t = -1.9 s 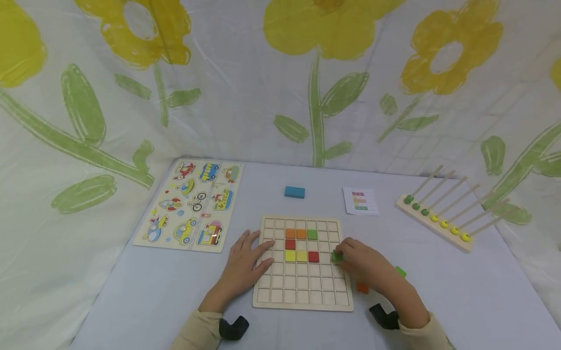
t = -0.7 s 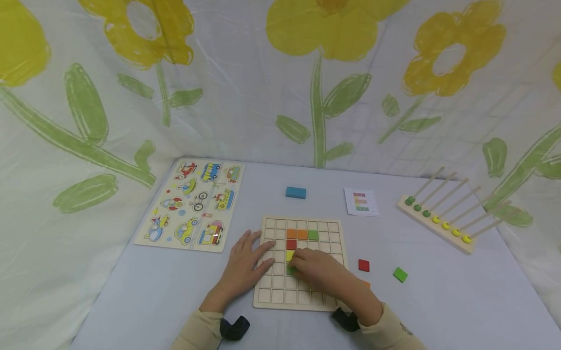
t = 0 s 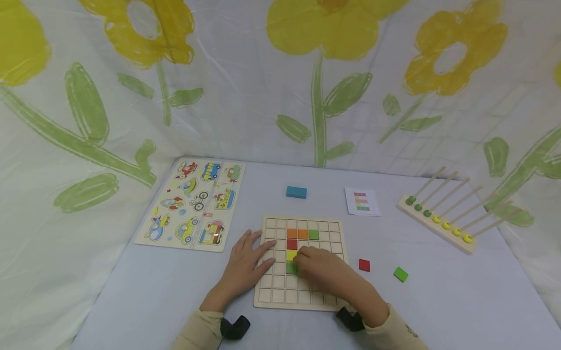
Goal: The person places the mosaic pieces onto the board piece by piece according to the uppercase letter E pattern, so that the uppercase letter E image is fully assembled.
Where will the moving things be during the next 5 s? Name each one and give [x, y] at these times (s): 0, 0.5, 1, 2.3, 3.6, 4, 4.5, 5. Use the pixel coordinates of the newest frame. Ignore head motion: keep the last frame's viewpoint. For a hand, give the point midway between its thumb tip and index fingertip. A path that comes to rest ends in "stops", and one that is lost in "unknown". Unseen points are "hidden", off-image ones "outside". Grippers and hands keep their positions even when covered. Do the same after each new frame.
green square tile: [401, 274] [401, 274] [400, 274] [395, 267] [300, 277] [294, 280] stops
right hand: [293, 269] [353, 269] [391, 276] [391, 272] [297, 284] [290, 287] [288, 287] [300, 280]

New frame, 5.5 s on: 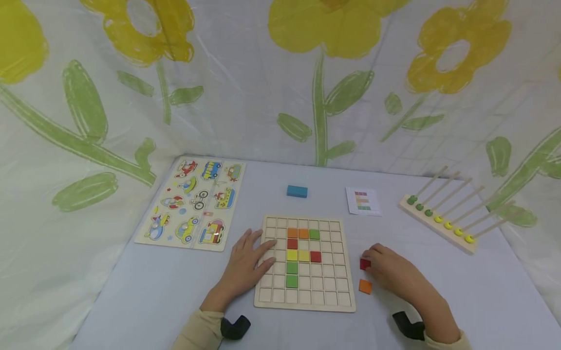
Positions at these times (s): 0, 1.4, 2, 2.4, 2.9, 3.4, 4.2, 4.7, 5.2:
red square tile: [365, 263] [323, 272] [307, 282] stops
orange square tile: [366, 286] [366, 286] [366, 286] [366, 286] [365, 286] [365, 287] [361, 276] [329, 281] [319, 283]
right hand: [361, 266] [321, 277] [305, 286] [301, 287] [318, 280] [358, 286] [357, 280] [326, 285] [313, 287]

